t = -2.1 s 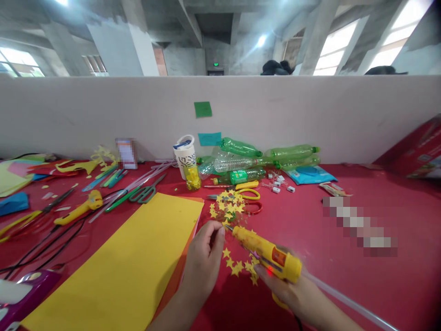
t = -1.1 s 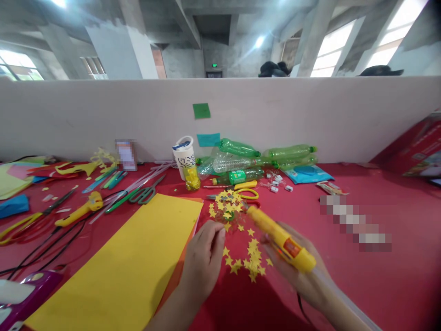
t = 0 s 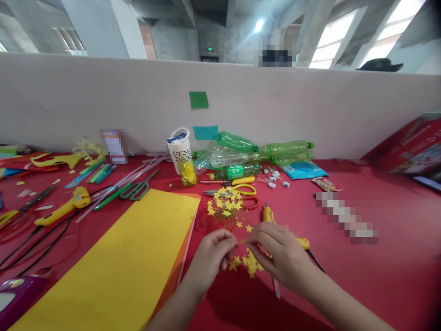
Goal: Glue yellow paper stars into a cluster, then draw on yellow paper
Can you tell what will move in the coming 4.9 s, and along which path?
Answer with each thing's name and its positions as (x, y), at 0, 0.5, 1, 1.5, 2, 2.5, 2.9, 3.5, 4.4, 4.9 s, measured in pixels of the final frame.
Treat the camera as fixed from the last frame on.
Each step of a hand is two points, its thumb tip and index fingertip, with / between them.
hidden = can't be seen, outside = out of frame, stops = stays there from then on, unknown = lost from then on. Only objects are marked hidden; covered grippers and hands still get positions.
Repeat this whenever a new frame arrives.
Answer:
small yellow paper star: (240, 243) (229, 230) (227, 229) (227, 231) (228, 228) (228, 226) (226, 225) (226, 225) (230, 227) (230, 227)
left hand: (234, 239)/(233, 248) (224, 231)/(227, 225) (225, 230)/(228, 229) (224, 233)/(229, 232) (225, 233)/(229, 231) (226, 231)/(228, 232) (224, 230)/(227, 231) (223, 229)/(225, 228) (223, 233)/(223, 231) (225, 231)/(226, 226)
right hand: (253, 243)/(249, 246) (239, 233)/(237, 234) (237, 231)/(235, 232) (236, 233)/(234, 233) (236, 228)/(235, 228) (233, 228)/(234, 228) (236, 234)/(228, 229) (238, 231)/(230, 224) (262, 233)/(261, 238) (250, 237)/(253, 243)

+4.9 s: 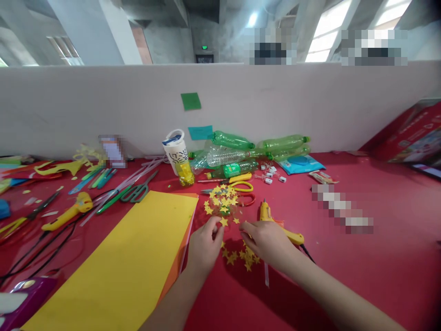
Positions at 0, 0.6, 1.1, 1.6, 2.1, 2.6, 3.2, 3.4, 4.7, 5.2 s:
small yellow paper star: hidden hidden hidden hidden (240, 240) (242, 242) (238, 239) (240, 239) (234, 236) (235, 233)
left hand: (221, 228)/(222, 222) (226, 242)/(228, 244) (236, 249)/(238, 254) (233, 247)/(237, 246) (240, 242)/(238, 250) (245, 246)/(244, 249) (236, 243)/(233, 251) (239, 244)/(238, 247) (235, 236)/(233, 246) (234, 236)/(233, 244)
right hand: (246, 232)/(249, 238) (248, 244)/(252, 248) (246, 244)/(249, 246) (247, 236)/(247, 242) (245, 238)/(245, 248) (247, 237)/(249, 245) (246, 233)/(247, 244) (244, 235)/(246, 247) (273, 228)/(274, 227) (292, 240)/(279, 231)

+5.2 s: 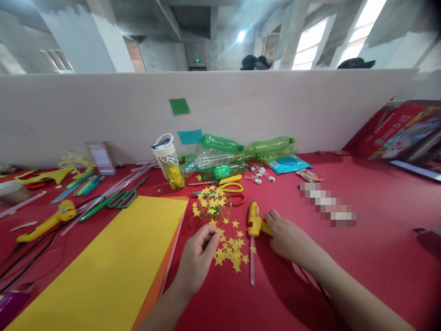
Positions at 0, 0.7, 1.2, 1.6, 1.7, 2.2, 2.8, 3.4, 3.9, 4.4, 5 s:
yellow hot glue gun: (255, 223) (268, 239) (261, 245) (261, 246) (261, 246) (260, 246) (259, 246) (259, 246) (265, 234) (254, 229) (242, 211)
small yellow paper star: (220, 232) (216, 229) (214, 227) (215, 228) (215, 228) (214, 227) (214, 228) (215, 227) (212, 224) (213, 226) (217, 233)
left hand: (219, 235)/(220, 243) (215, 232)/(216, 237) (214, 232)/(214, 241) (215, 231)/(214, 241) (214, 231)/(214, 240) (214, 232)/(214, 241) (214, 232)/(214, 240) (215, 231)/(214, 241) (208, 231)/(210, 234) (212, 228)/(211, 237) (215, 236)/(212, 244)
right hand: (280, 237)/(268, 229) (256, 251)/(249, 236) (254, 258)/(253, 236) (253, 259)/(250, 239) (253, 258)/(250, 239) (253, 257)/(252, 238) (251, 254)/(254, 237) (250, 256)/(247, 245) (259, 239)/(258, 238) (266, 230)/(260, 225) (223, 235)/(220, 237)

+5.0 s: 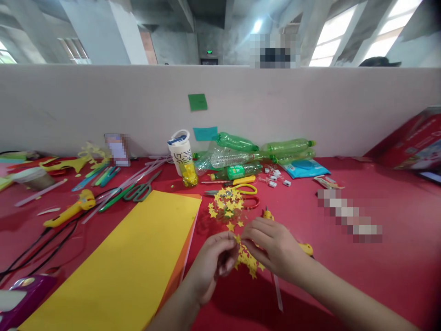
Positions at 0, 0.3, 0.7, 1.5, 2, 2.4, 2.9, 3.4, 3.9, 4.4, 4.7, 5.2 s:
small yellow paper star: (238, 239) (245, 225) (229, 222) (228, 223) (228, 222) (228, 221) (226, 221) (225, 221) (225, 221) (224, 218) (224, 218) hidden
left hand: (236, 241)/(233, 250) (222, 225)/(223, 220) (223, 225)/(225, 220) (224, 225)/(225, 224) (225, 226)/(227, 224) (223, 227)/(227, 225) (223, 226)/(227, 224) (222, 225)/(226, 223) (222, 225)/(224, 221) (217, 225)/(218, 218) (205, 218)/(204, 207) (211, 223)/(210, 208)
right hand: (245, 241)/(242, 243) (248, 229)/(244, 232) (237, 225)/(236, 226) (236, 225)/(234, 227) (235, 223)/(234, 225) (234, 223)/(233, 224) (233, 221)/(234, 220) (234, 229)/(226, 223) (252, 216)/(246, 211) (269, 217)/(263, 213) (272, 221)/(262, 214) (253, 219)/(241, 206)

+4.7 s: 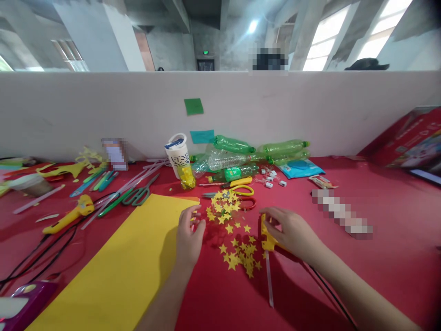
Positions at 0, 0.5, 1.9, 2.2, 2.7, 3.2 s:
left hand: (203, 220)/(202, 209) (209, 225)/(208, 210) (241, 250)/(233, 263) (245, 253)/(232, 265) (247, 246)/(246, 262) (250, 255)/(251, 263)
right hand: (267, 222)/(258, 215) (249, 220)/(238, 208) (244, 248)/(247, 251) (244, 247)/(249, 248) (250, 250)/(254, 254) (252, 250)/(253, 257)

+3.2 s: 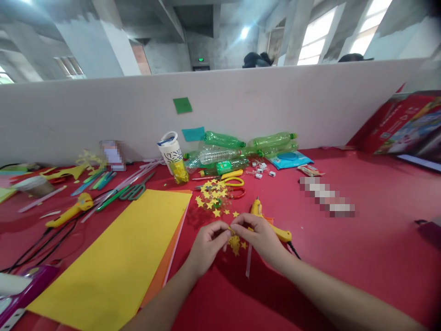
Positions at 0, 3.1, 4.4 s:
yellow hot glue gun: (258, 215) (263, 233) (257, 215)
small yellow paper star: (231, 229) (220, 219) (230, 227)
left hand: (232, 231)/(233, 239) (218, 222)/(219, 230) (228, 226)/(227, 235)
right hand: (233, 226)/(234, 233) (257, 244)/(252, 232) (264, 216)/(259, 212)

